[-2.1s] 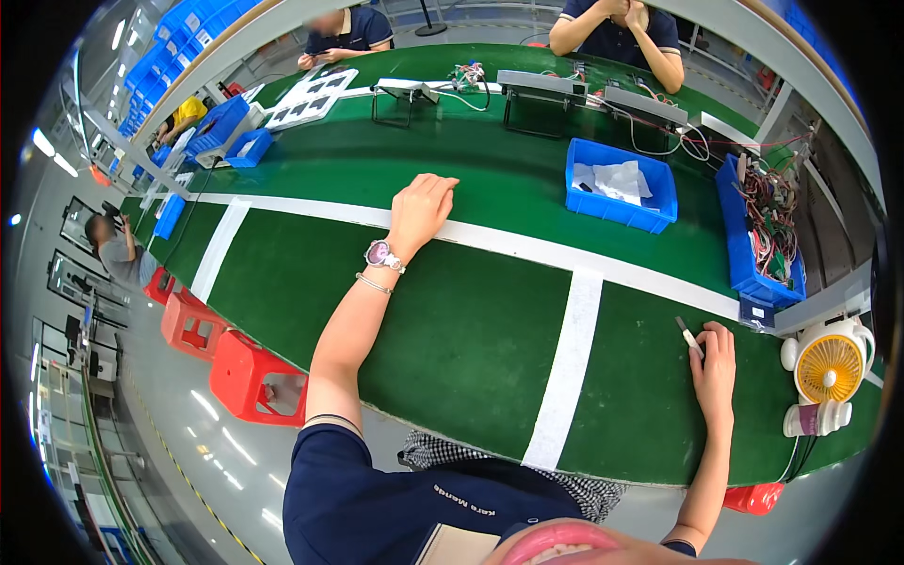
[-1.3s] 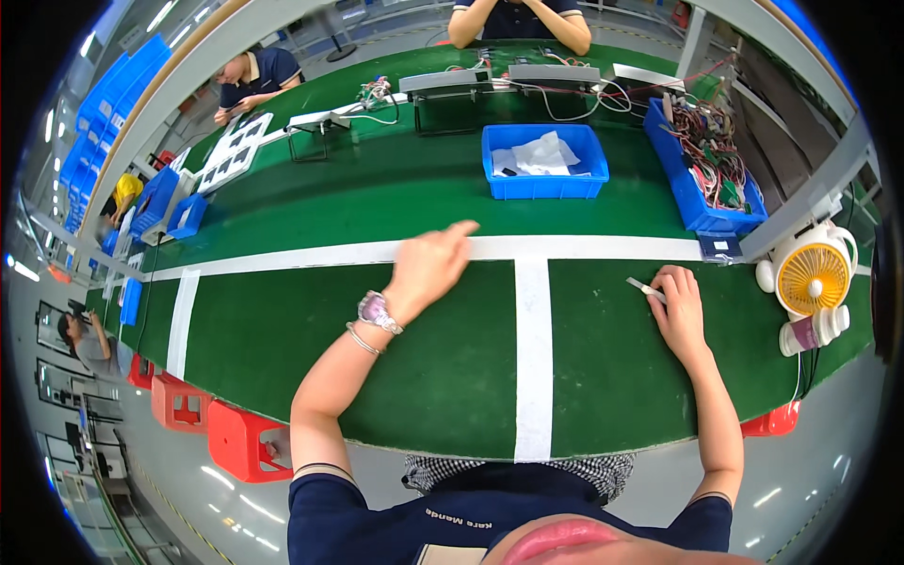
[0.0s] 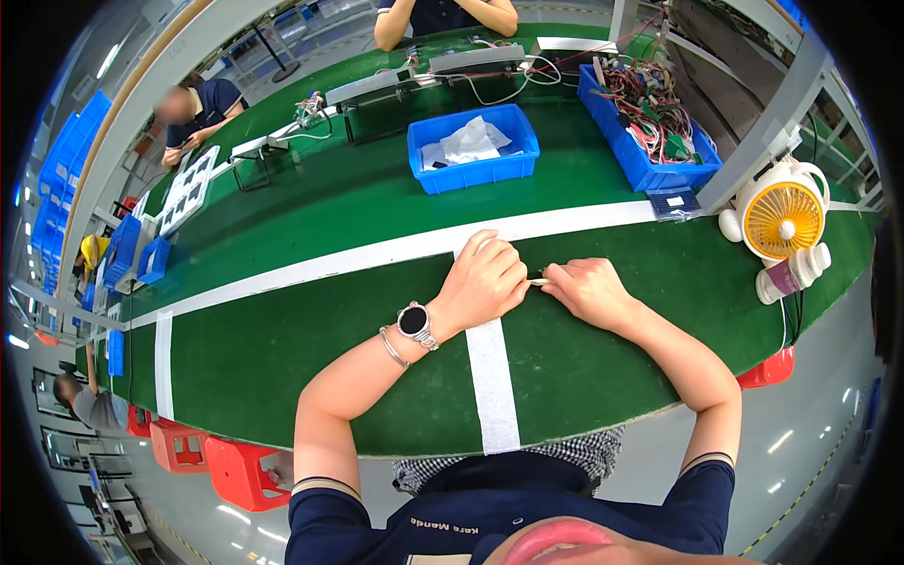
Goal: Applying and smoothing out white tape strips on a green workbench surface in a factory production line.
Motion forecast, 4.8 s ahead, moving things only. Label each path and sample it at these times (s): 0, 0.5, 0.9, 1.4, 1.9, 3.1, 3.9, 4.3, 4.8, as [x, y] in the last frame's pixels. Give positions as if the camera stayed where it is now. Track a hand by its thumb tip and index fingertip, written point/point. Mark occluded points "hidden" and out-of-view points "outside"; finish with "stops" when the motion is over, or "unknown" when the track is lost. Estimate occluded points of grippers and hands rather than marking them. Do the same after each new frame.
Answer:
small knife with white-wrapped handle: [535, 281] [539, 282] [544, 280] [544, 284] [542, 282] [539, 281] [538, 277] [506, 242] [503, 232]
left hand: [524, 282]/[515, 279] [527, 282]/[518, 275] [532, 282]/[521, 277] [533, 286]/[521, 279] [529, 285]/[517, 277] [527, 283]/[521, 276] [525, 272]/[516, 264] [497, 231]/[489, 230] [472, 218]/[476, 227]
right hand: [545, 290]/[560, 281] [548, 291]/[559, 279] [552, 289]/[565, 280] [550, 290]/[564, 279] [549, 292]/[560, 278] [549, 291]/[559, 278] [549, 291]/[563, 279] [510, 257]/[527, 249] [514, 249]/[528, 244]

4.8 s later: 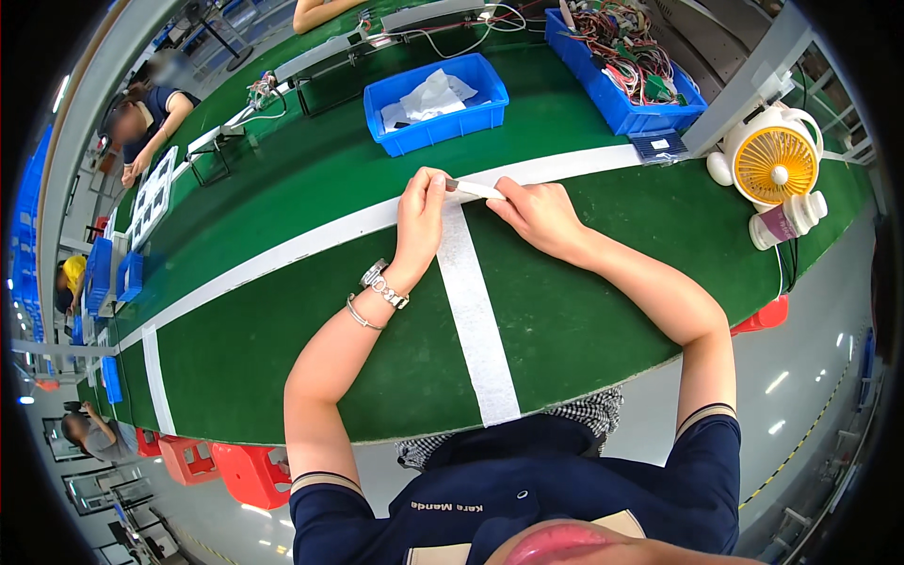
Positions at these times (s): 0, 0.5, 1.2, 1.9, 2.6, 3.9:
small knife with white-wrapped handle: [476, 188] [473, 188] [474, 194] [472, 189] [476, 192] [477, 213]
left hand: [441, 177]/[447, 185] [458, 185]/[458, 178] [466, 190]/[477, 198] [478, 204]/[485, 201] [481, 207]/[485, 203] [492, 223]/[470, 234]
right hand: [490, 205]/[505, 198] [486, 206]/[504, 204] [483, 223]/[490, 211] [471, 230]/[490, 235] [471, 233]/[490, 235] [481, 246]/[503, 249]

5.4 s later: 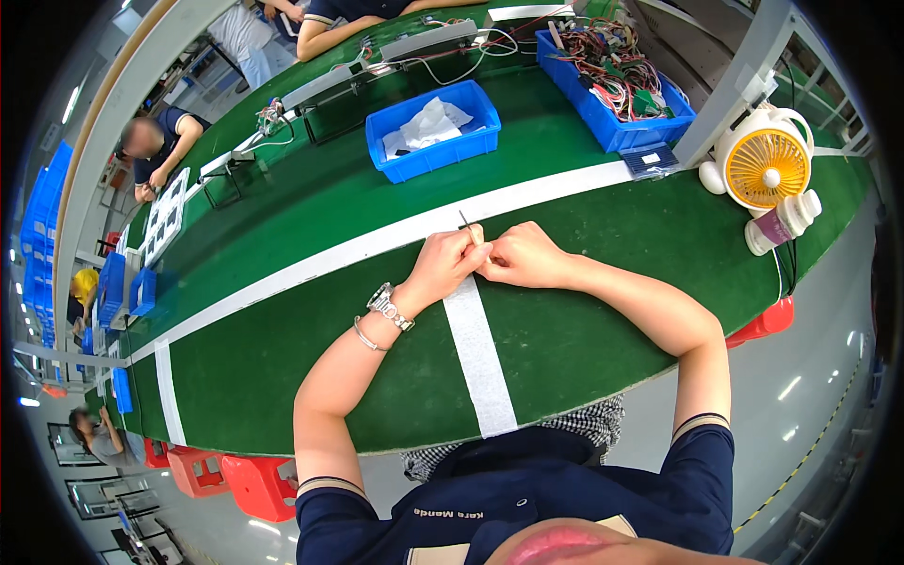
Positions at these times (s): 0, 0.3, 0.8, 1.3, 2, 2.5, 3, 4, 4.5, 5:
left hand: [488, 245]/[469, 256] [489, 246]/[468, 257] [488, 243]/[471, 255] [486, 241]/[472, 254] [484, 232]/[480, 241] [484, 236]/[482, 244] [487, 239]/[480, 250] stops
right hand: [481, 267]/[508, 269] [479, 268]/[508, 269] [480, 268]/[506, 269] [479, 270]/[500, 269] [480, 250]/[483, 256] [481, 250]/[479, 256] [482, 254]/[480, 258] [484, 251]/[486, 258] [488, 260]/[493, 260] [487, 256]/[503, 261]

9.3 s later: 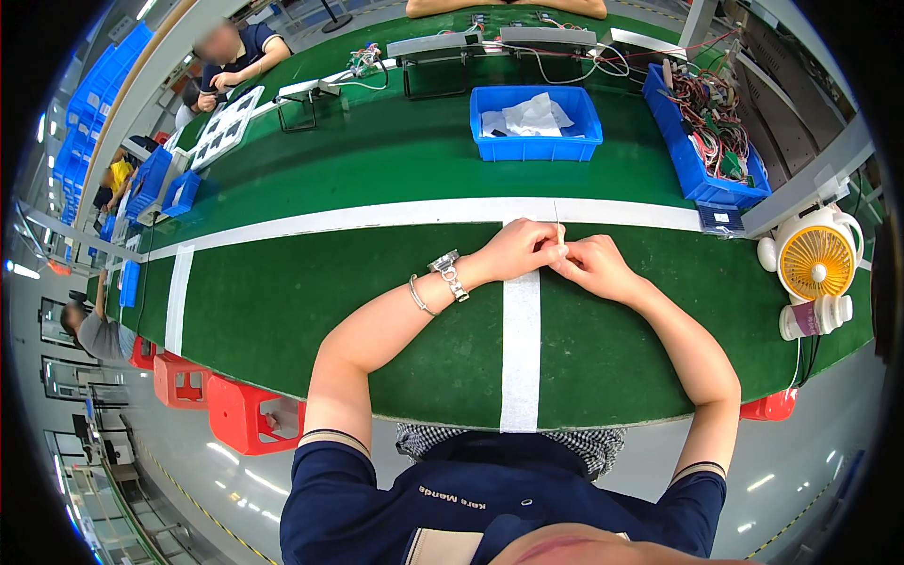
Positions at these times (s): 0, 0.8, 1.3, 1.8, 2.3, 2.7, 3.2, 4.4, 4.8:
small knife with white-wrapped handle: [561, 232] [561, 232] [561, 233] [565, 232] [573, 231] [571, 229] [577, 208] [561, 219] [534, 246]
left hand: [566, 252]/[545, 253] [567, 251]/[547, 254] [568, 249]/[547, 253] [568, 250]/[552, 253] [418, 126]/[348, 104] [354, 114]/[285, 116] [549, 291]/[541, 280] [563, 269]/[563, 266] [575, 313]/[596, 307]
right hand: [550, 264]/[553, 265] [552, 262]/[557, 264] [552, 261]/[557, 264] [554, 257]/[561, 262] [560, 248]/[580, 262] [558, 249]/[578, 263] [562, 223]/[572, 240] [551, 240]/[570, 255] [553, 279]/[568, 279]

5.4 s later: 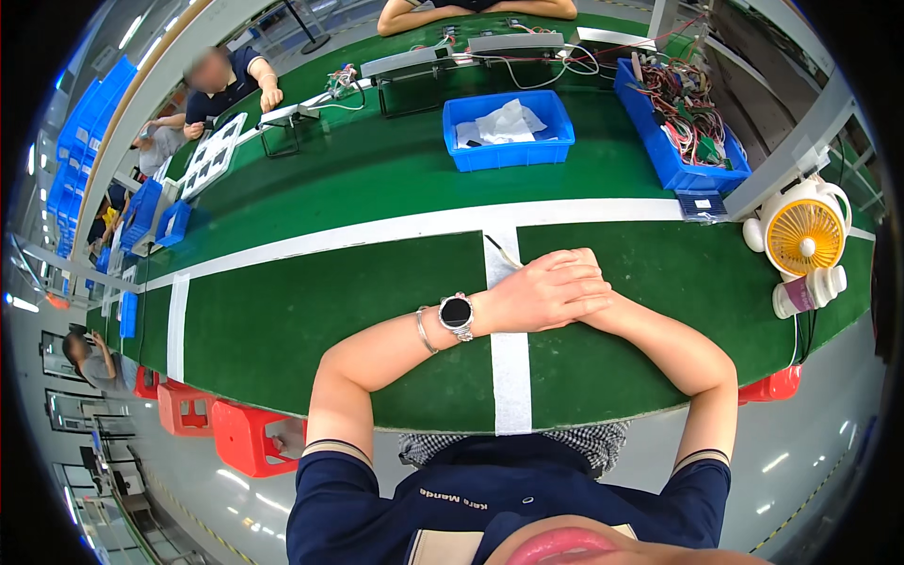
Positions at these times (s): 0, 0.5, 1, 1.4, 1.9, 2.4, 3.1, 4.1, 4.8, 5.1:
small knife with white-wrapped handle: [510, 260] [511, 254] [511, 249] [512, 247] [509, 252] [501, 256] [504, 248] [513, 236] [524, 248] [524, 250]
left hand: [575, 313]/[608, 299] [557, 311]/[592, 270] [558, 310]/[589, 254] [558, 309]/[589, 253] [556, 308]/[581, 244] [558, 310]/[566, 243] [558, 312]/[564, 245] [565, 308]/[573, 241] [482, 203]/[474, 176] [369, 160]/[321, 153]
right hand: [531, 285]/[534, 269] [531, 280]/[524, 256] [536, 280]/[534, 262] [539, 279]/[540, 266] [539, 281]/[543, 268] [545, 288]/[552, 279] [544, 288]/[551, 280] [542, 285]/[551, 277] [532, 264]/[555, 272] [532, 264]/[556, 272]

